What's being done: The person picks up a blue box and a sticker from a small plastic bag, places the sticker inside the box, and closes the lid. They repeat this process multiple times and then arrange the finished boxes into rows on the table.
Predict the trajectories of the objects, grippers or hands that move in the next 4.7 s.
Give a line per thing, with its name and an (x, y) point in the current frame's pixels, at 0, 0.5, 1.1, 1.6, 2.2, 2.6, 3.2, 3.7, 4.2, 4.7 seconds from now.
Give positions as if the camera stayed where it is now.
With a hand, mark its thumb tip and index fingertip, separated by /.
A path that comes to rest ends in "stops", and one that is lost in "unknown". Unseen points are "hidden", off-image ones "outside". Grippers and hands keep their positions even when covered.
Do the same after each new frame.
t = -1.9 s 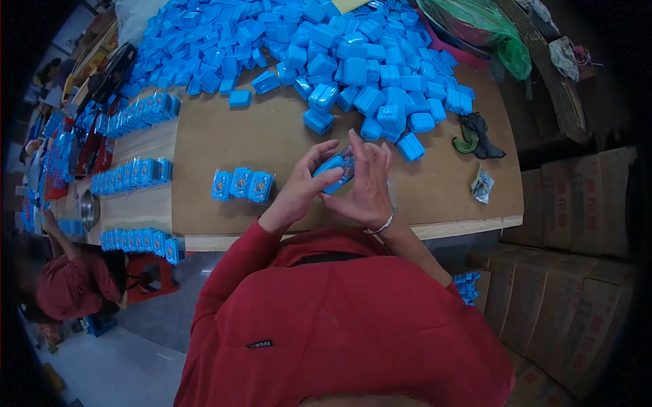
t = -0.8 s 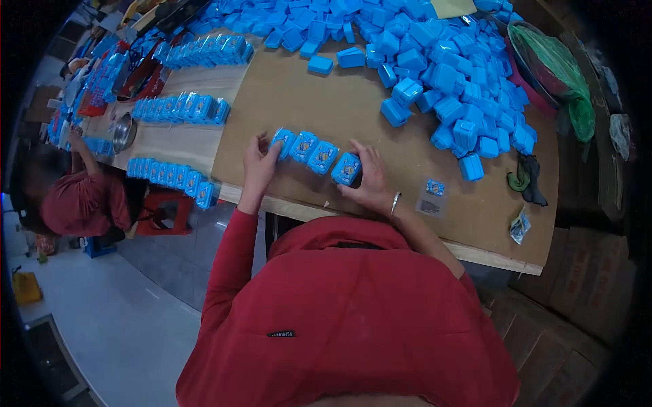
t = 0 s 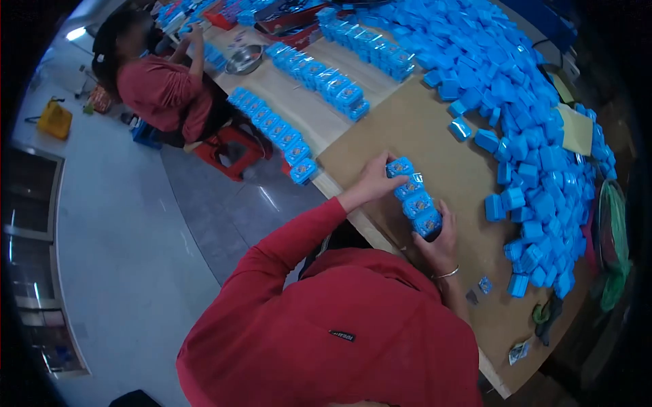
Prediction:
row of three labelled blue boxes: (410, 187) (283, 115) (236, 90) (236, 91) hidden hidden hidden hidden hidden hidden
blue box with printed sleeve: (428, 223) (314, 138) (250, 104) (248, 108) hidden hidden hidden hidden hidden hidden
blue plastic box: (495, 208) (495, 208) (495, 208) (495, 208) (495, 208) (495, 208) (495, 208) (495, 208) (495, 208) (474, 210)
clear printed plastic sleeve: (482, 288) (482, 288) (482, 288) (482, 288) (482, 288) (481, 270) (461, 249) (471, 248) (480, 245) (490, 246)
clear printed plastic sleeve: hidden hidden hidden hidden hidden hidden (446, 248) (462, 259) stops
left hand: (404, 177)/(394, 162) (276, 111)/(268, 103) (230, 87)/(229, 85) (229, 86)/(229, 86) (315, 82)/(319, 67) (475, 282)/(484, 275) (443, 242)/(437, 232) (481, 254)/(474, 254) (486, 253)/(482, 249) (483, 221)/(480, 204)
right hand: (417, 233)/(442, 202) (312, 152)/(322, 112) (246, 108)/(254, 84) (241, 115)/(252, 86) (493, 295)/(498, 298) (490, 291)/(494, 292) (475, 256)/(480, 254) (488, 262)/(487, 260) (497, 259)/(496, 255) (504, 263)/(509, 255)

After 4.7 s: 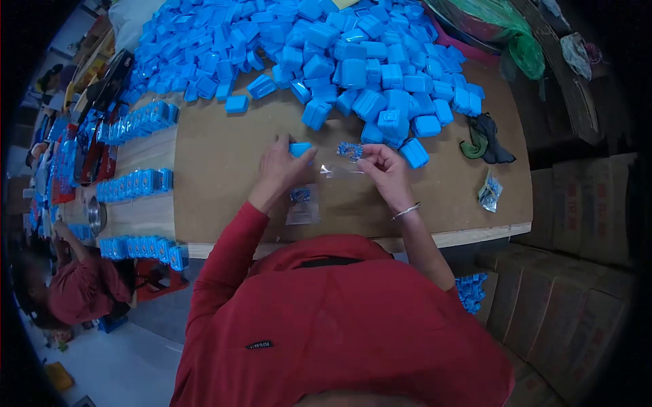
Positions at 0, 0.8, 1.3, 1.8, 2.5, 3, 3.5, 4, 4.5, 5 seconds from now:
blue plastic box: (300, 150) (287, 164) (289, 169) (295, 160) (303, 176) (306, 176) (303, 181) (288, 192) (231, 202) (215, 211)
clear printed plastic sleeve: (346, 157) (344, 178) (334, 172) (330, 170) (333, 171) (326, 166) (310, 172) (290, 192) (233, 203) (214, 211)
clear printed plastic sleeve: (302, 203) (302, 203) (302, 203) (302, 203) (302, 203) (302, 203) (302, 203) (302, 203) (302, 203) (292, 190)
left hand: (308, 152)/(292, 143) (306, 171)/(305, 164) (288, 187)/(283, 156) (285, 166)/(282, 152) (296, 184)/(290, 168) (300, 185)/(292, 168) (307, 184)/(300, 154) (290, 203)/(283, 176) (229, 207)/(229, 196) (285, 204)/(284, 197)
right hand: (360, 163)/(360, 150) (342, 180)/(341, 176) (336, 176)/(334, 172) (329, 183)/(328, 174) (330, 178)/(327, 170) (321, 182)/(337, 153) (302, 204)/(319, 138) (293, 215)/(297, 156) (297, 191)/(299, 173) (297, 193)/(300, 186)

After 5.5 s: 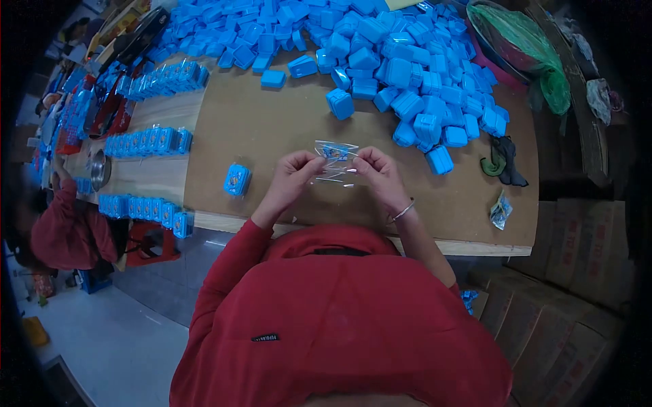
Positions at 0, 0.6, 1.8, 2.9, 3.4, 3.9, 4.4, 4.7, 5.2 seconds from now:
blue plastic box: (340, 104) (344, 116) (326, 154) (331, 159) (334, 161) (301, 173) (270, 183) (250, 183) (247, 183)
clear printed plastic sleeve: (335, 162) (377, 140) (354, 151) (342, 153) (337, 163) (299, 175) (267, 184) (246, 184) (242, 184)
left hand: (320, 162)/(324, 165) (347, 120)/(340, 100) (327, 163)/(318, 139) (337, 155)/(331, 129) (334, 174)/(318, 140) (302, 179)/(291, 155) (234, 191)/(211, 177) (242, 192)/(223, 174) (251, 191)/(219, 165)
right hand: (354, 162)/(351, 157) (376, 151)/(377, 145) (361, 151)/(356, 149) (322, 179)/(358, 119) (327, 184)/(360, 129) (299, 192)/(310, 139) (271, 196)/(269, 155) (250, 200)/(247, 156) (257, 209)/(250, 160)

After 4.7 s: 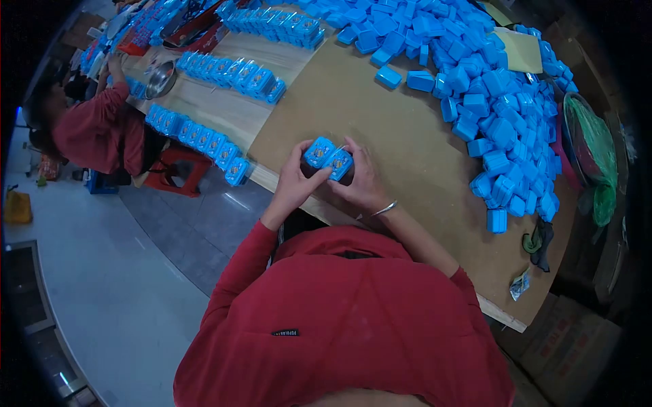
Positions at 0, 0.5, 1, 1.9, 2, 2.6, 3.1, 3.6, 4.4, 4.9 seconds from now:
blue plastic box: (320, 153) (325, 150) (171, 129) hidden hidden hidden hidden hidden hidden hidden
blue plastic box: (338, 165) (335, 163) (183, 135) hidden hidden hidden hidden hidden hidden hidden
clear printed plastic sleeve: (338, 165) (335, 163) (183, 135) hidden hidden hidden hidden hidden hidden hidden
bundle of printed plastic sleeves: (520, 284) (520, 284) (520, 284) (524, 279) (522, 282) (448, 215) (454, 221) (457, 218) (428, 210) (418, 195)
left hand: (330, 171)/(314, 143) (335, 173)/(315, 133) (190, 141)/(163, 124) (211, 104)/(187, 86) (235, 98)/(215, 76) (454, 219)/(461, 200) (462, 214)/(458, 216) (300, 218)/(293, 221) (420, 198)/(428, 170) (426, 193)/(432, 177)
right hand: (331, 181)/(348, 139) (337, 193)/(351, 144) (349, 183)/(354, 147) (531, 278)/(536, 279) (521, 284)/(524, 284) (460, 238)/(462, 225) (465, 235)/(468, 226) (475, 231)/(473, 220) (452, 222)/(459, 221) (432, 205)/(431, 199)

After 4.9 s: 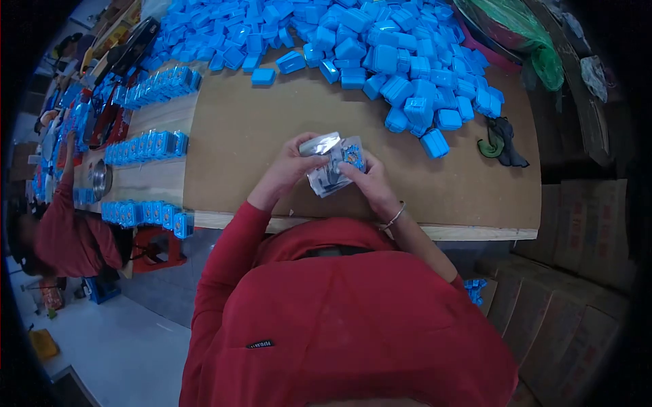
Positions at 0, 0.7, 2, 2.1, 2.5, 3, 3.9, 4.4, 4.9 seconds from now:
blue plastic box: hidden hidden hidden hidden hidden (294, 48) (284, 98) (278, 96) (281, 104)
clear printed plastic sleeve: hidden (350, 148) (287, 106) (289, 104) (341, 100) (327, 108) (299, 106) (313, 94) (322, 94)
left hand: (327, 160)/(328, 141) (338, 152)/(335, 144) (281, 105)/(276, 119) (284, 106)/(278, 120) (323, 62)/(313, 57) (297, 60)/(282, 48) (281, 103)/(276, 96) (277, 101)/(270, 92) (280, 114)/(273, 98)
right hand: (341, 166)/(339, 162) (353, 151)/(353, 144) (299, 102)/(301, 107) (301, 101)/(304, 103) (351, 107)/(352, 108) (339, 110)/(340, 111) (307, 107)/(310, 103) (315, 100)/(313, 93) (322, 105)/(317, 97)

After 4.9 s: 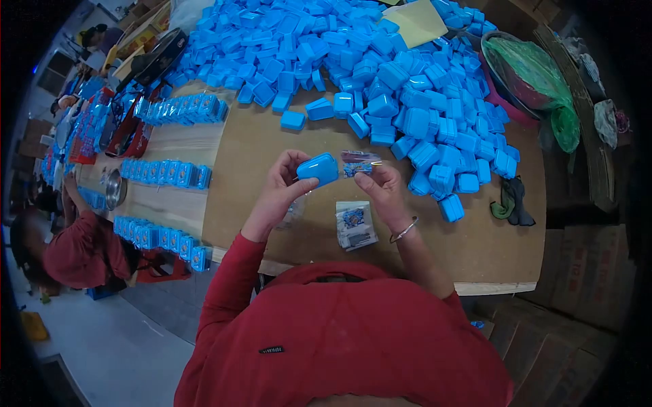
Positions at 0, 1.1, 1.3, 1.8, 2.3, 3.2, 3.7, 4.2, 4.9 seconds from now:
blue plastic box: (318, 170) (321, 176) (319, 177) (311, 177) (323, 179) (337, 179) (290, 172) (243, 182) (242, 180)
clear printed plastic sleeve: (359, 165) (358, 176) (357, 177) (353, 178) (352, 176) (339, 181) (290, 174) (243, 182) (241, 180)
clear printed plastic sleeve: (305, 189) (305, 189) (305, 189) (305, 189) (305, 189) (305, 189) (305, 189) (294, 187) (359, 162)
left hand: (317, 182)/(310, 161) (319, 193)/(315, 160) (317, 194)/(316, 160) (311, 195)/(309, 161) (323, 198)/(321, 159) (339, 193)/(331, 170) (287, 184)/(283, 172) (257, 185)/(241, 169) (339, 141)/(340, 146)
right hand: (357, 176)/(353, 166) (355, 189)/(349, 179) (355, 187)/(345, 181) (355, 188)/(346, 182) (350, 192)/(351, 180) (333, 206)/(365, 147) (324, 199)/(329, 156) (304, 188)/(307, 182) (368, 167)/(368, 167)

